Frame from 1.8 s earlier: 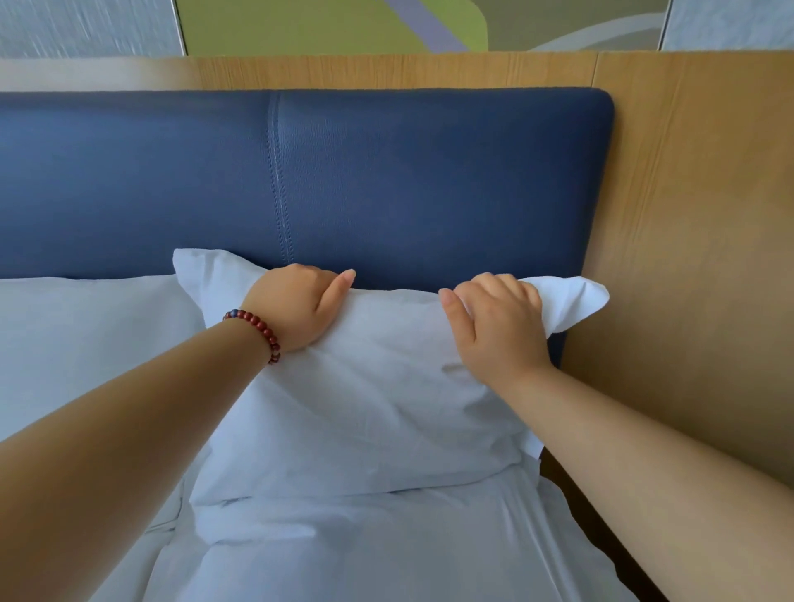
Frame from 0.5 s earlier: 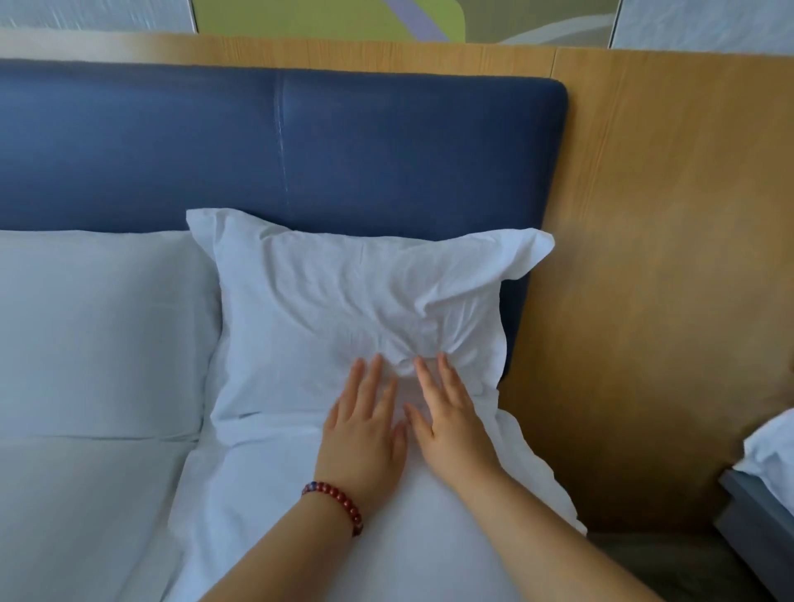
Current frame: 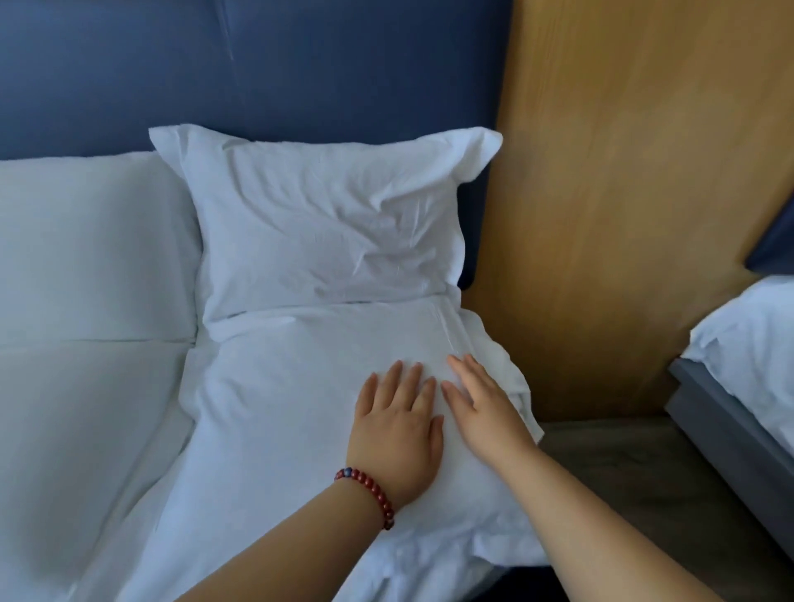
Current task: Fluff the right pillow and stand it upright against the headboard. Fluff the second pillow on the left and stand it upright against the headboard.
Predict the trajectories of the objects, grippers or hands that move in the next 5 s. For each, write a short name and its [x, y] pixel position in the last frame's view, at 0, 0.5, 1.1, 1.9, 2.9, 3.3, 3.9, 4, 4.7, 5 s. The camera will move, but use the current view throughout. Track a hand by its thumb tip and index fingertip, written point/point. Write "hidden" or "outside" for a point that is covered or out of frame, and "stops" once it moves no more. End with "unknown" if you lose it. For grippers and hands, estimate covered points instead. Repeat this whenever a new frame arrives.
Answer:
left hand: [438, 411]/[429, 375] [490, 459]/[486, 433] [558, 483]/[555, 482] outside outside outside outside outside outside outside
right hand: [444, 381]/[447, 352] [514, 454]/[504, 422] [573, 494]/[558, 489] outside outside outside unknown

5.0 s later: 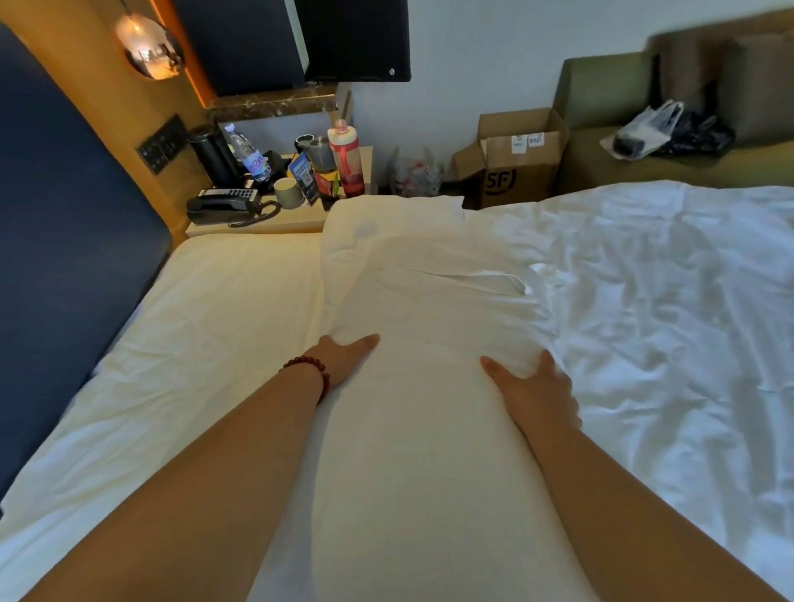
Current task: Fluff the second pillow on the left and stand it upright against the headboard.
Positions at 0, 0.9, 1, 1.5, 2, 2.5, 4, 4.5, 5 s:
white pillow: [434, 397] [406, 462] [369, 502] outside outside outside [190, 335] [217, 319] [234, 329]
left hand: [377, 332]/[334, 333] [304, 384]/[266, 404] [242, 454]/[210, 461] outside outside outside [121, 289]/[101, 280] [198, 270]/[199, 252] [226, 286]/[220, 267]
right hand: [486, 355]/[547, 351] [475, 395]/[537, 394] [441, 430]/[510, 408] outside/[363, 509] outside outside/[75, 600] [208, 290]/[254, 275] [213, 274]/[236, 258] [242, 292]/[256, 271]

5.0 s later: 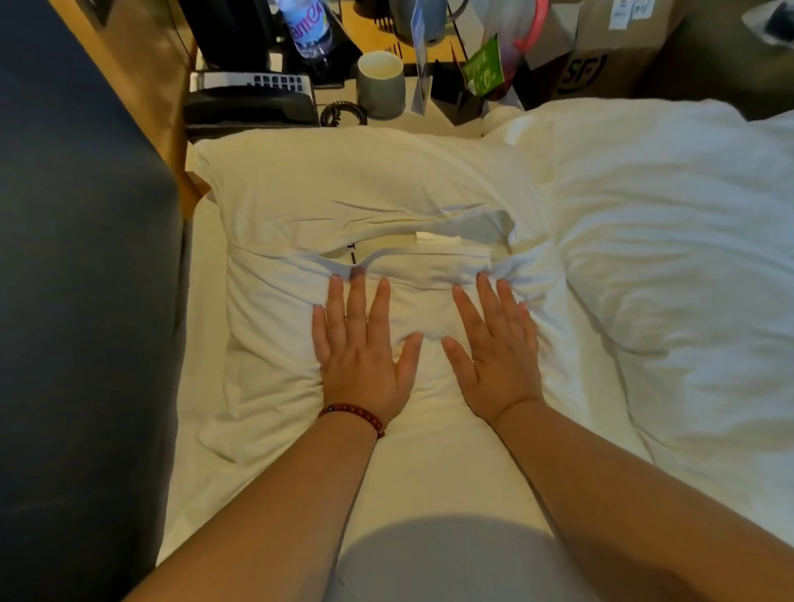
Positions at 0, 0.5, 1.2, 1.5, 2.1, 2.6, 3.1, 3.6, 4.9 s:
white pillow: [416, 397] [422, 394] [426, 387] [427, 400] [452, 526] hidden [542, 432] [491, 409] [484, 439]
left hand: [414, 327]/[377, 277] [413, 326]/[379, 283] [416, 329]/[383, 286] [381, 329]/[317, 292] [322, 363]/[231, 375] unknown
right hand: [449, 335]/[462, 284] [441, 332]/[451, 288] [445, 336]/[453, 292] [453, 336]/[456, 292] [418, 415]/[427, 289] unknown

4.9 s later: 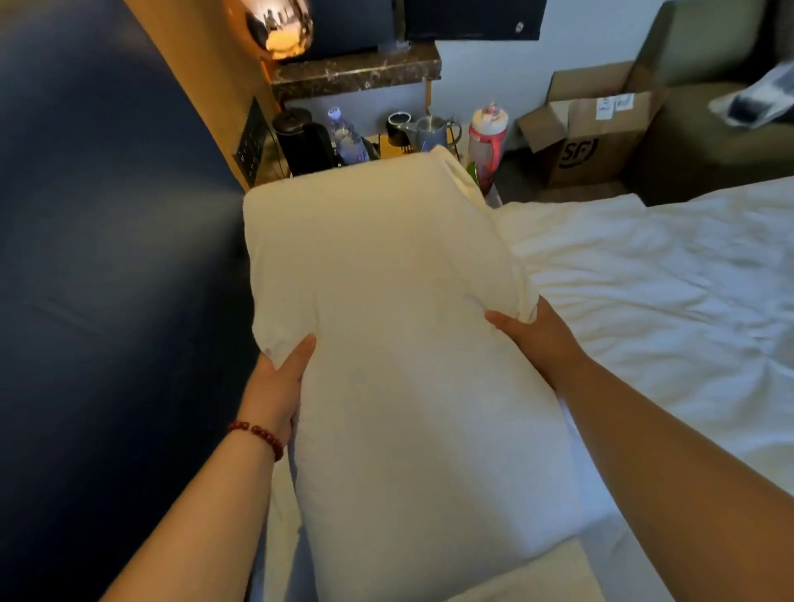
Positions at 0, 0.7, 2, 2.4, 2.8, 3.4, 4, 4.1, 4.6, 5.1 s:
white pillow: [409, 366] [407, 261] [297, 347] [290, 355] [292, 344] [301, 354] [325, 350] [326, 354] [348, 360] [349, 367]
left hand: [312, 336]/[301, 332] [179, 199]/[215, 217] unknown
right hand: [485, 310]/[504, 291] [519, 176]/[524, 167] [335, 309]/[323, 284] [331, 336]/[314, 310] [382, 270]/[346, 295] [308, 415]/[296, 380] [419, 374]/[462, 349] [423, 365]/[475, 360] [453, 342]/[503, 334] [456, 347]/[503, 326]

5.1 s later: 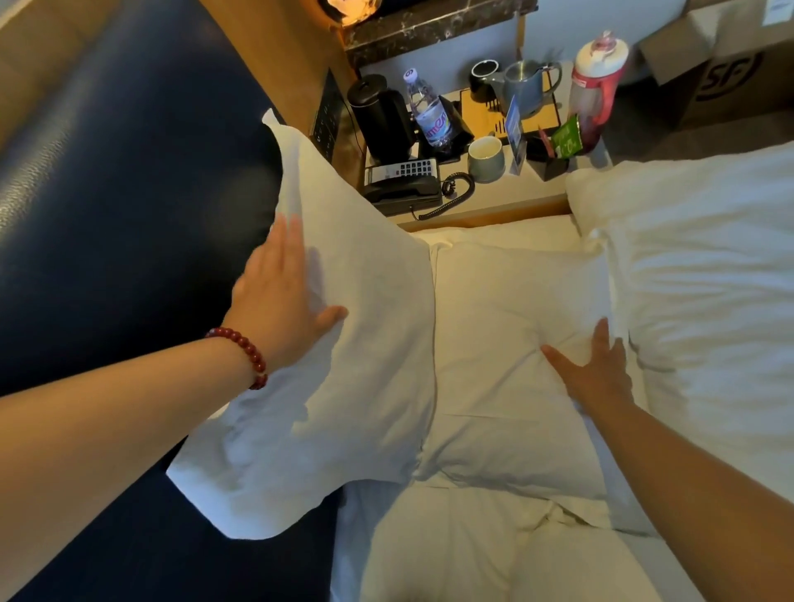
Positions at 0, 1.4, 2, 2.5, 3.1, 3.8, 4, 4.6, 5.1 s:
white pillow: [422, 366] [435, 387] [433, 403] [436, 420] [430, 410] [422, 400] [425, 401] [376, 470] [371, 431]
left hand: [349, 305]/[297, 210] [454, 500]/[457, 504] [461, 505]/[464, 506] [417, 481]/[421, 472] [381, 488]/[378, 480] [360, 492]/[361, 498] [364, 501]/[367, 500] [192, 518]/[203, 494] [187, 541]/[215, 518]
right hand: [544, 344]/[604, 321] [636, 505]/[668, 505] [650, 512]/[669, 507] [634, 511]/[646, 509] [455, 540]/[457, 492] [470, 494]/[473, 496] [482, 517]/[481, 527] [316, 468]/[311, 470] [227, 426]/[230, 383]

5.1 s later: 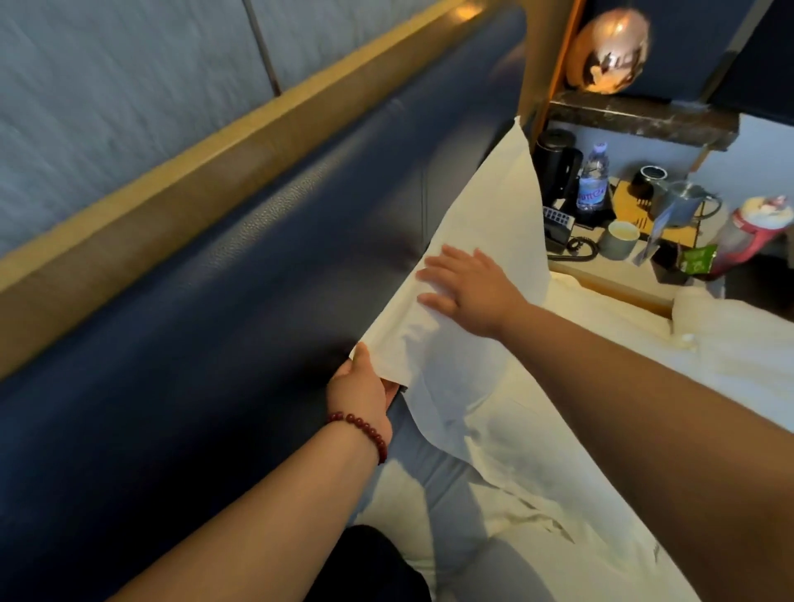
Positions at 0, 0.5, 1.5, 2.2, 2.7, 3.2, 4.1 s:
white pillow: [511, 348] [524, 362] [530, 334] [535, 300] [537, 304] [533, 318] [528, 324]
left hand: [365, 343]/[380, 343] [402, 332]/[418, 324] [475, 276]/[455, 259] [495, 260]/[466, 238] [494, 266]/[466, 249] [495, 269]/[472, 222] [531, 215]/[502, 185]
right hand: [421, 292]/[419, 272] [432, 294]/[422, 285] [470, 254]/[451, 249] [491, 211]/[477, 211] [495, 197]/[483, 205] [553, 174]/[538, 167] [572, 231]/[558, 232]

